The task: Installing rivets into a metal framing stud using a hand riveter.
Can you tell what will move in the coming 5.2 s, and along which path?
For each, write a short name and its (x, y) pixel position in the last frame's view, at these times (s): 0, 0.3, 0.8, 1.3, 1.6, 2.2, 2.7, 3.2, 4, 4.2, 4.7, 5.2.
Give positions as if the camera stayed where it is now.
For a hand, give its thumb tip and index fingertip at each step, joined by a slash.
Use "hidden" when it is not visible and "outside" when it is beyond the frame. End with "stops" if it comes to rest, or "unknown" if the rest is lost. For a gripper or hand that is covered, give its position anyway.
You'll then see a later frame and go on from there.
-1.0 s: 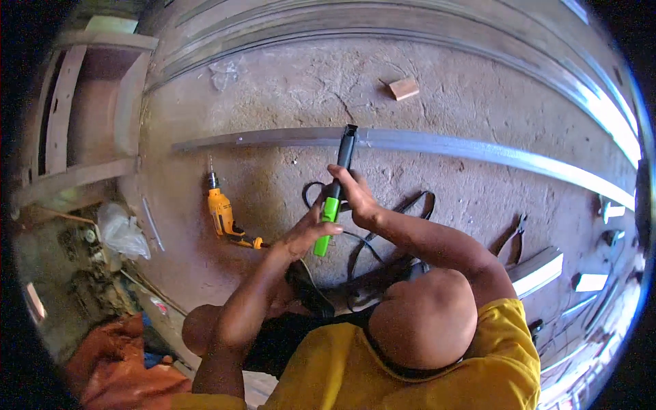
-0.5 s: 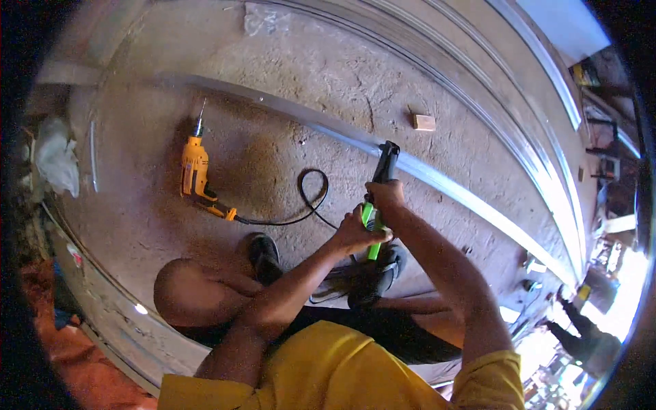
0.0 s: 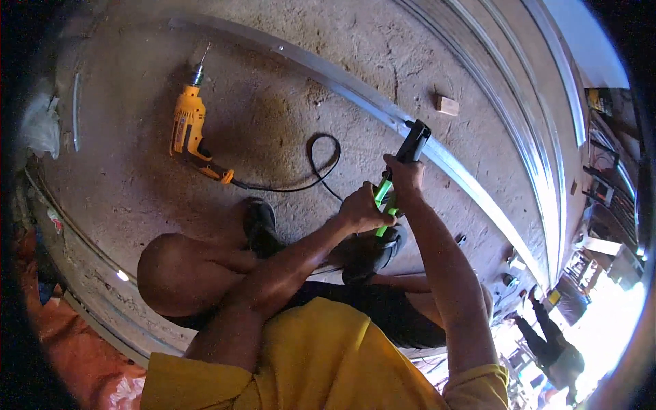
black hand riveter with green grips: (399, 172) (404, 162) (413, 159) (406, 158) (405, 159) (399, 165) (396, 164) (399, 162) (414, 158) (399, 161) (400, 167) (395, 158)
left hand: (394, 222)/(370, 196) (387, 209)/(367, 188) (393, 189)/(378, 179) (390, 187)/(382, 190) (390, 188)/(384, 189) (398, 231)/(386, 186) (381, 217)/(369, 187) (400, 213)/(384, 179) (387, 180)/(385, 189) (385, 183)/(382, 195) (391, 221)/(374, 180) (388, 206)/(368, 188)
right hand: (385, 158)/(393, 167) (389, 150)/(395, 160) (414, 160)/(418, 158) (410, 151)/(411, 150) (398, 153)/(406, 151) (382, 162)/(391, 171) (370, 157)/(384, 160) (388, 154)/(390, 157) (414, 154)/(420, 146) (393, 155)/(405, 150) (386, 161)/(386, 165) (380, 157)/(385, 167)

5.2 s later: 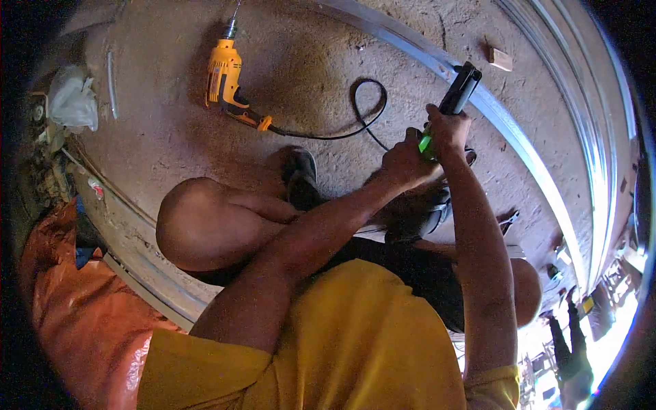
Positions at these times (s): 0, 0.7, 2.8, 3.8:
black hand riveter with green grips: (447, 112) (461, 102) (422, 123) (420, 81)
long silver metal framing stud: (497, 116) hidden (523, 94) (525, 115)
left hand: (439, 162)/(418, 142) (443, 138)/(438, 135) (405, 157)/(401, 152) (358, 155)/(377, 95)
right hand: (430, 108)/(436, 120) (467, 106)/(469, 109) (475, 101)/(485, 88) (479, 116)/(493, 84)

